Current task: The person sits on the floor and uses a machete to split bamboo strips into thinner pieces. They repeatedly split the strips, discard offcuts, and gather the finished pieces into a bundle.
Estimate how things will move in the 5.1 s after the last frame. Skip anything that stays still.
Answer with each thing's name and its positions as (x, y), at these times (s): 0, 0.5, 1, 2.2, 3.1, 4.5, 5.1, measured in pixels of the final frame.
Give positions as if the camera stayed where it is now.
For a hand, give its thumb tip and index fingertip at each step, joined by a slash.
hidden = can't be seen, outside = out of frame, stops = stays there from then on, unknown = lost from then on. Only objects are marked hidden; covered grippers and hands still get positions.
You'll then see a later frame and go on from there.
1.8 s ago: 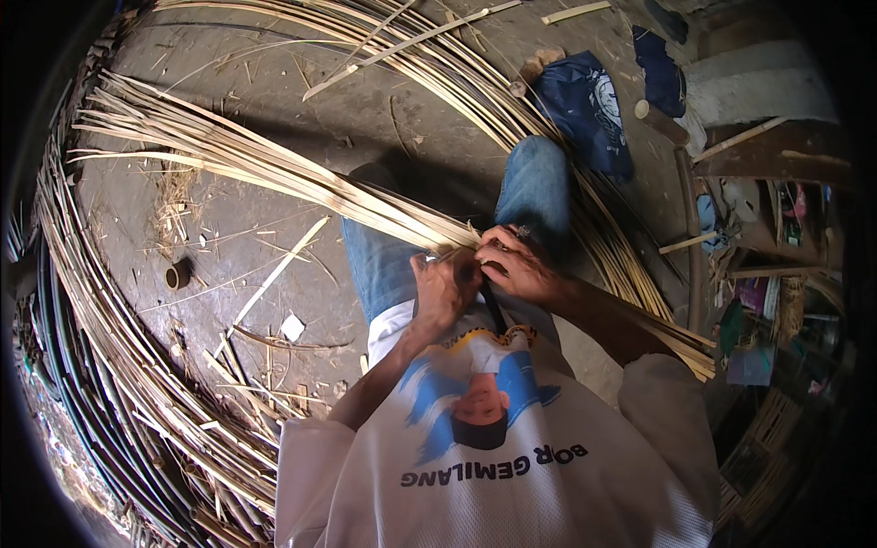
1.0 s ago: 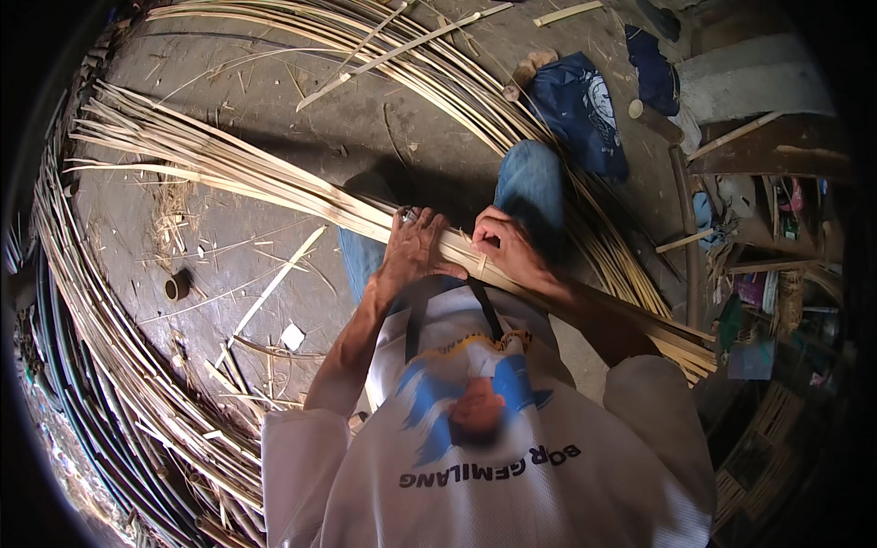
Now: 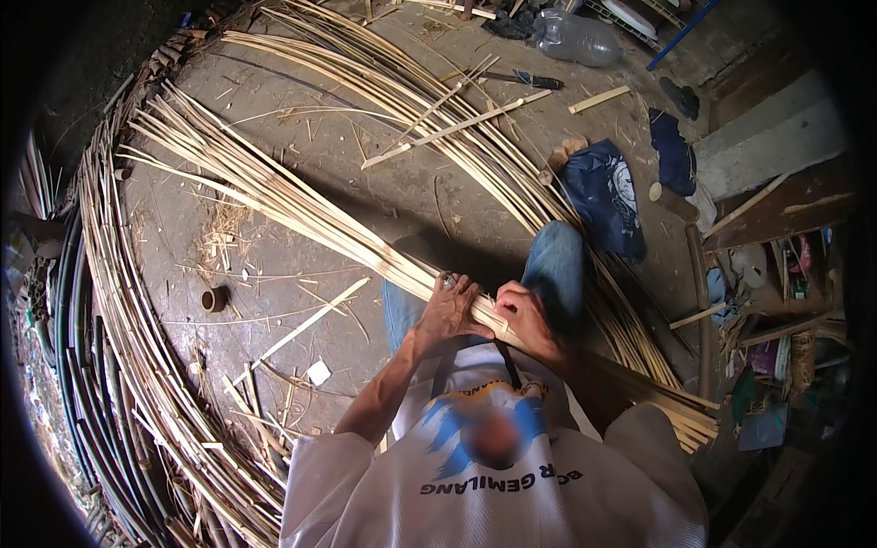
tied bundle of pale bamboo strips: (397, 269) (359, 259) (403, 266) (443, 251) (360, 208) stops
loose bundle of yellow and dark bamboo strips: (504, 171) (504, 171) (504, 171) (504, 171) (504, 171) (542, 167) (597, 77)
left hand: (491, 338)/(478, 287) (489, 328)/(474, 269) (366, 310)/(369, 309) (374, 289)/(350, 275) (491, 230)/(489, 233) (549, 204)/(548, 214) (590, 103)/(614, 115)
right hand: (498, 308)/(500, 306) (492, 296)/(497, 273) (440, 307)/(454, 278) (480, 270)/(481, 259) (534, 233)/(558, 227) (556, 259)/(582, 235) (638, 184)/(656, 151)

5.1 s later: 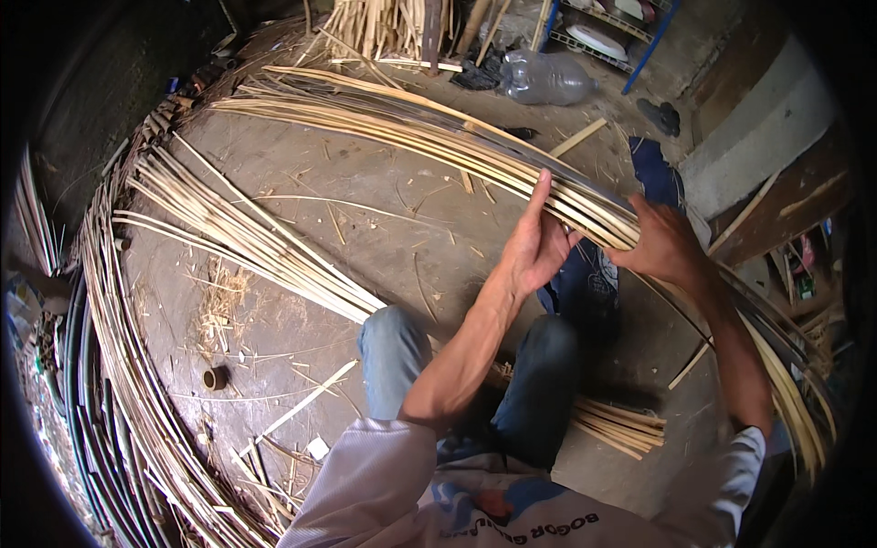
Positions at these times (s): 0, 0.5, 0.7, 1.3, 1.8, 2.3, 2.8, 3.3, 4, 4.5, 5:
loose bundle of yellow and dark bamboo strips: (528, 178) (408, 299) (415, 294) (410, 272) (392, 281) (357, 273) (377, 308) (379, 305) (404, 280) (397, 292) (421, 386)
left hand: (548, 178)/(579, 182) (444, 321)/(482, 333) (436, 322)/(474, 335) (356, 259)/(423, 223) (339, 292)/(412, 270) (272, 238)/(339, 232) (313, 270)/(312, 287) (407, 409)/(406, 393) outside (341, 454)/(323, 467) (343, 460)/(328, 458)
right hand: (612, 255)/(632, 211) (476, 411)/(510, 365) (486, 397)/(515, 356) (565, 461)/(588, 422) (567, 458)/(586, 427) (534, 452)/(540, 409) (477, 369)/(457, 396) (474, 372)/(467, 395) (505, 323)/(487, 342) (499, 339)/(485, 355) (466, 401)/(451, 422)

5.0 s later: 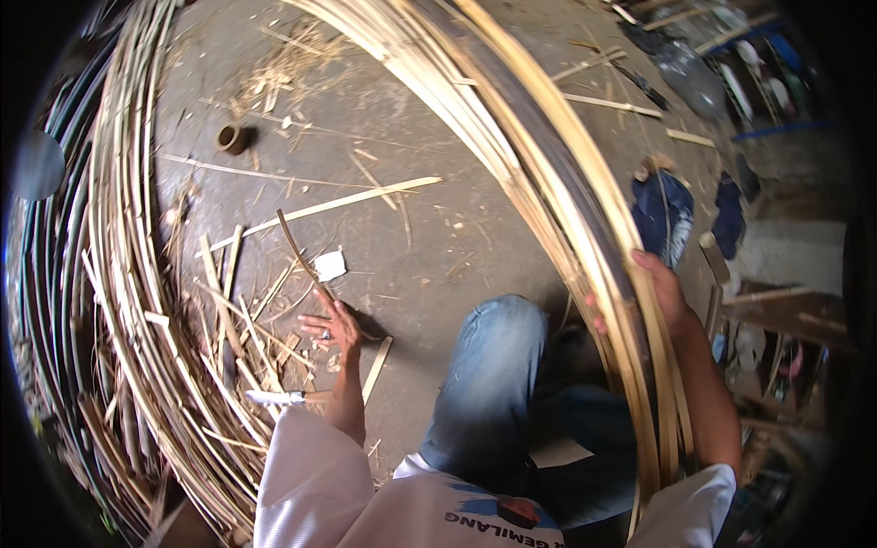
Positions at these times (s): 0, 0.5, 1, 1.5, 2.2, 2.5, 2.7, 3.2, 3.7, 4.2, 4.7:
loose bundle of yellow and dark bamboo strips: (582, 212) (526, 257) (537, 269) (535, 290) (519, 252) (523, 246) (522, 256) (520, 247) (535, 287) (534, 302) (538, 307)
short curved bamboo strip: (304, 260) (297, 269) (412, 318) (522, 309) hidden hidden hidden hidden (520, 323) (522, 331) (526, 339)
left hand: (336, 303)/(315, 294) (308, 301)/(294, 288) (413, 310)/(426, 259) (519, 319)/(538, 311) (545, 328)/(568, 330) (554, 331)/(574, 333) (550, 330)/(571, 332) (544, 326)/(566, 329) (548, 330)/(542, 319) (540, 335)/(539, 327) (538, 338)/(544, 329)
right hand: (634, 248)/(591, 271) (562, 270)/(539, 278) (591, 292)/(584, 280) (583, 325)/(573, 310) (528, 277)/(544, 270) (539, 278)/(545, 278) (549, 277)/(546, 275) (529, 297)/(539, 279) (577, 336)/(574, 327) (569, 354)/(582, 334) (586, 352)/(605, 331)

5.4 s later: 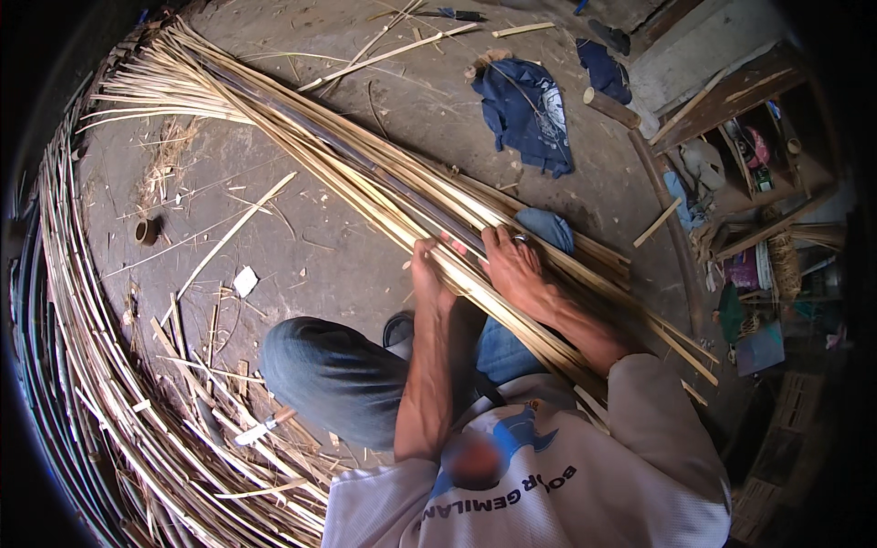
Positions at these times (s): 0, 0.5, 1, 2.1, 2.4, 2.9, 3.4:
loose bundle of yellow and dark bamboo strips: (411, 212) (409, 212) (415, 212) (442, 254) (449, 253) (417, 238) (420, 228)
short curved bamboo strip: hidden hidden hidden hidden (392, 256) (331, 202) (559, 148)
left hand: (434, 241)/(446, 237) (433, 236)/(439, 222) (434, 239)/(447, 235) (396, 254)/(411, 247) (391, 266)/(407, 267) (365, 244)/(381, 237) (368, 235)/(381, 233)
right hand: (485, 259)/(493, 242) (484, 251)/(496, 260) (484, 256)/(480, 268) (566, 300)/(570, 318) (560, 304)/(570, 300) (563, 288)/(564, 281) (556, 141)/(544, 135)

